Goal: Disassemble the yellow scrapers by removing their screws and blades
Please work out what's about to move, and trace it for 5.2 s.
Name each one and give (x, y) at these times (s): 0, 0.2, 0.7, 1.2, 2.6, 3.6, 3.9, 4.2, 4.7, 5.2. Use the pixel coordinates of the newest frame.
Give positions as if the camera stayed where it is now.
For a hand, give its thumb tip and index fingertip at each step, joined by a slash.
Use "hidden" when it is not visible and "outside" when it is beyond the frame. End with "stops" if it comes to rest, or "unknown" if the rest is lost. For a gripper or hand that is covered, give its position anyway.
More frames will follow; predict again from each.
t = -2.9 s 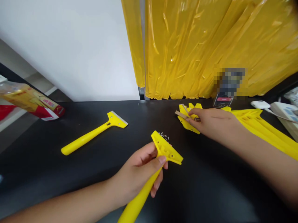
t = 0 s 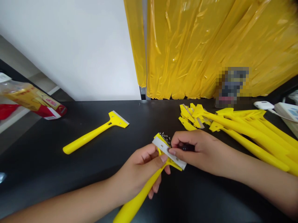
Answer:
yellow scraper handle: (147, 185) (147, 185) (146, 189) (146, 187) (145, 190) (146, 189) (146, 187) (144, 184) (142, 167) (140, 170)
steel scraper blade: (169, 153) (170, 152) (170, 154) (169, 155) (168, 153) (168, 150) (168, 150) (165, 146) (175, 160) (179, 166)
yellow blade clamp plate: (188, 125) (188, 125) (188, 125) (188, 125) (165, 156) (164, 156) (165, 155) (162, 152) hidden hidden
small screwdriver with dark red handle: (185, 147) (185, 147) (184, 149) hidden (177, 143) (179, 149) hidden hidden hidden hidden
left hand: (169, 154)/(167, 162) (169, 152)/(167, 160) (169, 153)/(167, 163) (166, 152)/(165, 163) (163, 149)/(166, 161) (165, 154)/(165, 162) (164, 153)/(164, 162) (162, 149)/(161, 159) (154, 170)/(165, 155) (163, 180)/(169, 154)
right hand: (170, 152)/(178, 157) (170, 152)/(176, 156) (169, 154)/(176, 159) (188, 124)/(191, 123) (163, 153)/(171, 153) (164, 162)/(173, 160) (164, 153)/(172, 156) (174, 134)/(183, 141) (168, 145)/(181, 161) (163, 151)/(173, 157)

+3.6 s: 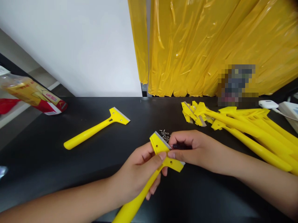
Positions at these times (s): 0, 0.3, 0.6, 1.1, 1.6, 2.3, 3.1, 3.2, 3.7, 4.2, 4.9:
yellow scraper handle: (147, 185) (147, 183) (145, 181) (144, 164) (141, 166) (148, 184) (139, 160) (139, 160) (138, 161) (140, 162) (140, 167)
steel scraper blade: (169, 147) (169, 147) (167, 143) (177, 157) (181, 164) (175, 153) (155, 126) (155, 126) (154, 125) (156, 128) (158, 129)
small screwdriver with dark red handle: (181, 146) hidden hidden hidden hidden (190, 136) hidden hidden hidden hidden hidden
left hand: (166, 151)/(166, 159) (165, 150)/(165, 159) (163, 146)/(162, 156) (155, 167)/(166, 152) (164, 177)/(171, 152) (176, 159)/(181, 179) (158, 130)/(160, 148) (158, 130)/(160, 147) (155, 130)/(158, 148) (158, 132)/(158, 152) (157, 136)/(163, 156)
right hand: (166, 159)/(174, 157) (165, 150)/(174, 153) (176, 131)/(185, 139) (169, 142)/(182, 159) (164, 148)/(174, 154) (171, 140)/(174, 145) (181, 134)/(167, 133) (180, 135)/(167, 134) (178, 137)/(173, 139) (179, 131)/(177, 133) (176, 133)/(182, 146)

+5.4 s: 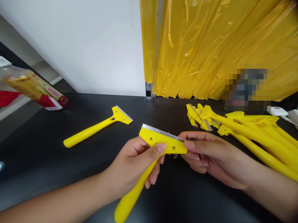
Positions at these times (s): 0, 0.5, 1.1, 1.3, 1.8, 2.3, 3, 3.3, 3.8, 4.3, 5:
yellow scraper handle: (145, 175) (146, 174) (146, 172) (145, 172) (144, 172) (145, 172) (145, 174) (144, 173) (143, 170) stops
small screwdriver with dark red handle: hidden hidden (191, 138) (190, 138) (190, 137) (189, 137) (189, 138) (201, 133) (194, 122) (194, 122) (197, 122)
left hand: (168, 144)/(162, 161) (169, 144)/(165, 161) (168, 140)/(169, 155) (167, 139)/(171, 157) (164, 138)/(168, 155) (165, 139)/(170, 157) (163, 140)/(168, 163) (161, 139)/(163, 163) (159, 136)/(164, 158) (160, 136)/(165, 157) (160, 134)/(164, 156)
right hand: (183, 143)/(186, 154) (181, 140)/(177, 152) (179, 143)/(179, 151) (179, 142)/(179, 150) (177, 142)/(177, 147) (176, 143)/(175, 148) (175, 141)/(176, 150) (192, 119)/(185, 126) (197, 107)/(195, 119) (194, 107)/(192, 121) (196, 105)/(196, 118)

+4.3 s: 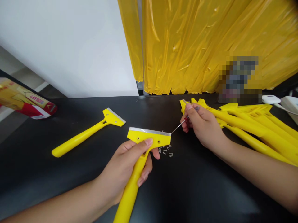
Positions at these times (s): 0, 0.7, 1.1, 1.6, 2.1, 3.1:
small screwdriver with dark red handle: (187, 118) (190, 119) (194, 127) (191, 127) (192, 127) (198, 137)
small silver screw: hidden (173, 137) (163, 143) (160, 144) stops
right hand: (186, 103)/(185, 118) (188, 101)/(188, 114) (207, 106)/(197, 121) (203, 111)/(192, 125) (204, 111)/(194, 124) (212, 128)/(195, 137)

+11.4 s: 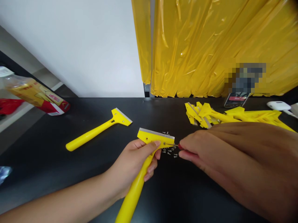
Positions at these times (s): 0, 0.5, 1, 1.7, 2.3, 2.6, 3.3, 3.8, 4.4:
yellow scraper handle: (141, 174) (141, 174) (143, 173) (143, 161) (153, 178) (158, 191) (155, 190) (153, 190) (151, 181)
steel scraper blade: (157, 133) (155, 131) (157, 130) (151, 120) (182, 142) (196, 164) (193, 162) (189, 156) (182, 145)
small screwdriver with dark red handle: (183, 147) (185, 140) (219, 108) (208, 127) (202, 137) (198, 144) hidden hidden hidden
small silver screw: (165, 144) (164, 141) (165, 138) (159, 127) (187, 157) (200, 183) (196, 181) (193, 174) (187, 160)
left hand: (161, 139)/(155, 164) (159, 138)/(158, 154) (153, 137)/(158, 142) (143, 128)/(151, 136) (163, 144)/(172, 156) (177, 162)/(183, 171) (178, 159)/(177, 164) (175, 157)/(174, 156) (168, 147)/(169, 154)
right hand: (199, 163)/(193, 164) (183, 151)/(194, 148) (222, 74)/(218, 94) (180, 150)/(174, 150) (179, 141)/(183, 145) (177, 156)/(182, 158) (180, 153)/(180, 157) (179, 153)/(182, 155) (184, 129)/(183, 140)

